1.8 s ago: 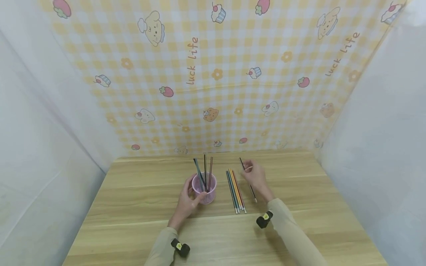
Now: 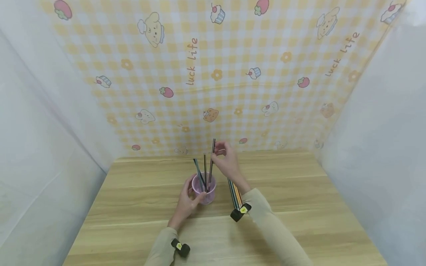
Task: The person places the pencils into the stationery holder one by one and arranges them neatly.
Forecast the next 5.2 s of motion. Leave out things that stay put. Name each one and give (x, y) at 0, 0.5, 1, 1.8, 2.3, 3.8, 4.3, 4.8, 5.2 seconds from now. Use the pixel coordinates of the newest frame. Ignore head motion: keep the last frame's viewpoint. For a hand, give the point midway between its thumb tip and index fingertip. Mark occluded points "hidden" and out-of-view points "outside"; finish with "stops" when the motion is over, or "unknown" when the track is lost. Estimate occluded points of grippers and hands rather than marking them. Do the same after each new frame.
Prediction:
black striped pencil: (212, 163) (206, 169) (204, 174) (208, 175) stops
red pencil: (239, 191) (239, 191) (239, 191) (239, 191) (239, 191) (239, 191) (244, 188) (248, 188) (246, 184)
right hand: (212, 151) (204, 158) (201, 165) (213, 165) (225, 161) (233, 176) (235, 179) (236, 178) (233, 172)

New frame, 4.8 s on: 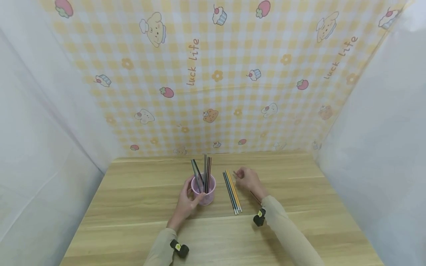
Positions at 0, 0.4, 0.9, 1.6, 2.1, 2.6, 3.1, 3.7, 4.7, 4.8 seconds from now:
red pencil: (247, 188) (246, 185) (239, 177) (225, 162) (216, 161) (213, 169) (211, 174) stops
right hand: (235, 179) (233, 172) (231, 165) (224, 151) (217, 148) (213, 157) (211, 164) (214, 165) (229, 173) (230, 175)

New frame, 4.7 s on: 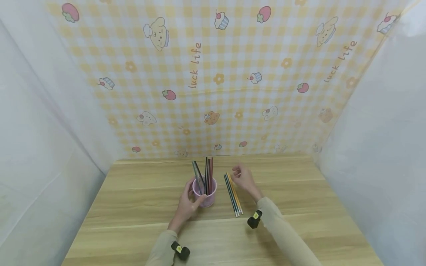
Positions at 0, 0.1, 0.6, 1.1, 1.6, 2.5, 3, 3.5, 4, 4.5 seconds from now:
yellow pencil: (236, 194) (236, 194) (236, 194) (243, 191) (245, 191) (235, 183) (225, 175) (214, 166) (207, 174) (204, 177)
right hand: (230, 174) (231, 176) (231, 182) (234, 184) (235, 184) (227, 171) (223, 165) (214, 155) (205, 163) (205, 169)

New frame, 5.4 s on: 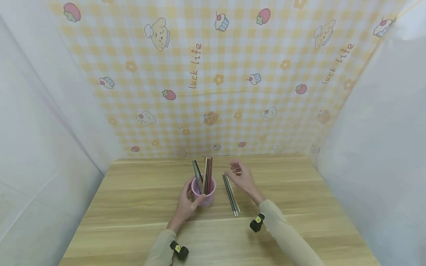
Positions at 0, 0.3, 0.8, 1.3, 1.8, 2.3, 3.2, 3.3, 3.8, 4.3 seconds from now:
yellow pencil: (233, 194) (233, 194) (233, 193) (236, 192) (238, 187) (237, 176) (222, 164) (220, 162) (208, 167) (202, 176)
right hand: (225, 170) (227, 176) (226, 184) (229, 185) (230, 183) (231, 171) (219, 153) (217, 152) (206, 159) (200, 168)

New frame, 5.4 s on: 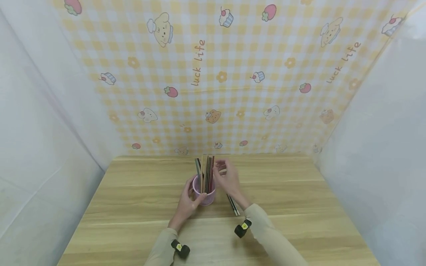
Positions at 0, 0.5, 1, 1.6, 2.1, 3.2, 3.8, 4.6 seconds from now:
green pencil: (232, 202) (232, 202) (232, 202) (232, 202) (232, 202) (239, 189) (240, 182) (233, 171)
right hand: (212, 166) (221, 166) (224, 174) (225, 182) (226, 186) (233, 186) (234, 178) (231, 168)

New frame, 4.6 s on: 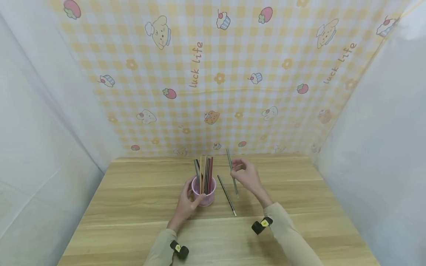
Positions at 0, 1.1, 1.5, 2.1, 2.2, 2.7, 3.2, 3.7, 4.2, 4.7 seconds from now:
green pencil: (232, 171) (217, 159) (211, 165) (206, 173) (205, 175) stops
right hand: (230, 169) (215, 155) (209, 159) (204, 170) (203, 172) (208, 173) (216, 168) (220, 174) (221, 185) (221, 189)

